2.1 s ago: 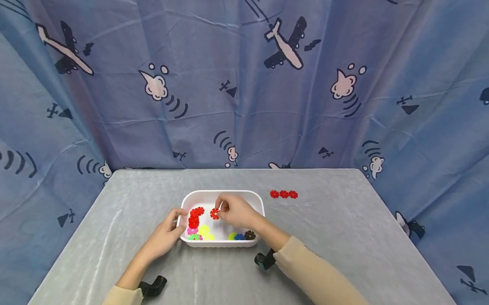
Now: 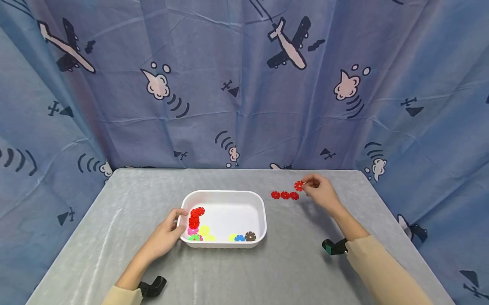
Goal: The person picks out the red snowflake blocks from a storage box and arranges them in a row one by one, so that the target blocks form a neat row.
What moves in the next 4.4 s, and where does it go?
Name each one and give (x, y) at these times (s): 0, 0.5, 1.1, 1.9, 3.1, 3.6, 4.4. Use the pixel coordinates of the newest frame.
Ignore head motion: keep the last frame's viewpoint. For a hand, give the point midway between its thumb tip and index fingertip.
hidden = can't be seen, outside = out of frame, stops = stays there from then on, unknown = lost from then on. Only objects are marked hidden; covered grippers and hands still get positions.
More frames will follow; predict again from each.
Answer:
red snowflake block: (300, 186) (302, 193) stops
right hand: (311, 184) (314, 190) (315, 192) (303, 178) (239, 191) (214, 203) (204, 217)

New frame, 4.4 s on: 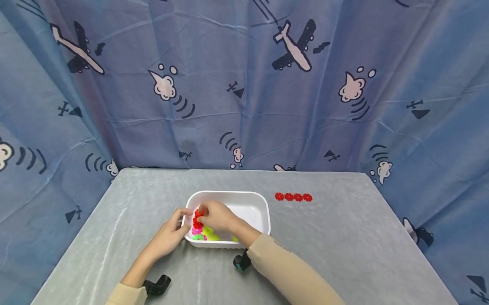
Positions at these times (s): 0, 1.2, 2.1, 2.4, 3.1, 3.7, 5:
red snowflake block: (199, 214) (200, 217) (200, 215) (200, 215) (201, 215) (206, 217) (258, 206)
right hand: (208, 217) (211, 218) (209, 215) (209, 215) (211, 216) (216, 216) (267, 205)

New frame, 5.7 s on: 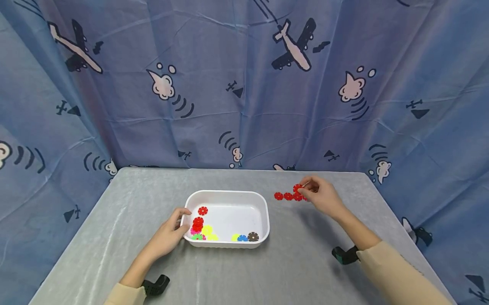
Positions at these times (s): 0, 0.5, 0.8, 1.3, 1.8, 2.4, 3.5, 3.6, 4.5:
red snowflake block: (298, 189) (312, 186) (317, 190) (316, 196) stops
right hand: (307, 188) (322, 184) (327, 186) (326, 193) (326, 194) (320, 181) (259, 186) (253, 189) (215, 208)

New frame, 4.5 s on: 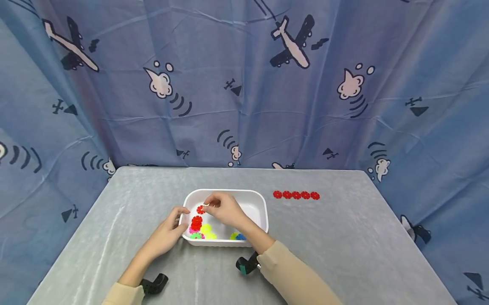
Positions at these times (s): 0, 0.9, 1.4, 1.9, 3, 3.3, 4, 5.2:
red snowflake block: (197, 220) (197, 220) (197, 221) (199, 218) (208, 214) (219, 210) (264, 199) (322, 186)
right hand: (213, 207) (206, 219) (207, 221) (210, 217) (219, 212) (231, 208) (276, 198) (333, 183)

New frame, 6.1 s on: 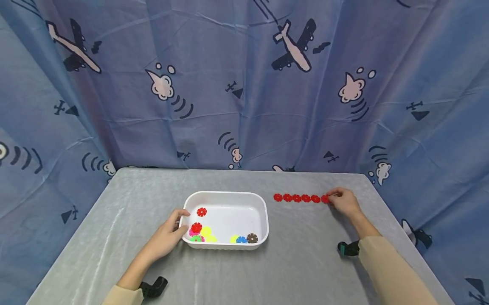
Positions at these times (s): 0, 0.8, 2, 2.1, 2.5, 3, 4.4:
right hand: (336, 196) (326, 184) (254, 202) (248, 204) (227, 212) (209, 221) (209, 225)

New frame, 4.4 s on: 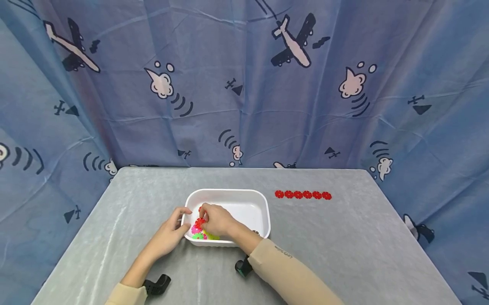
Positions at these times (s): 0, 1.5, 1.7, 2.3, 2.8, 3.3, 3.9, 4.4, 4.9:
red snowflake block: (200, 223) (241, 213) (254, 208) (292, 195) (313, 190) (334, 188) (337, 195) stops
right hand: (211, 222) (251, 212) (264, 207) (301, 194) (322, 187) (344, 183) (347, 191) (347, 192) (339, 178)

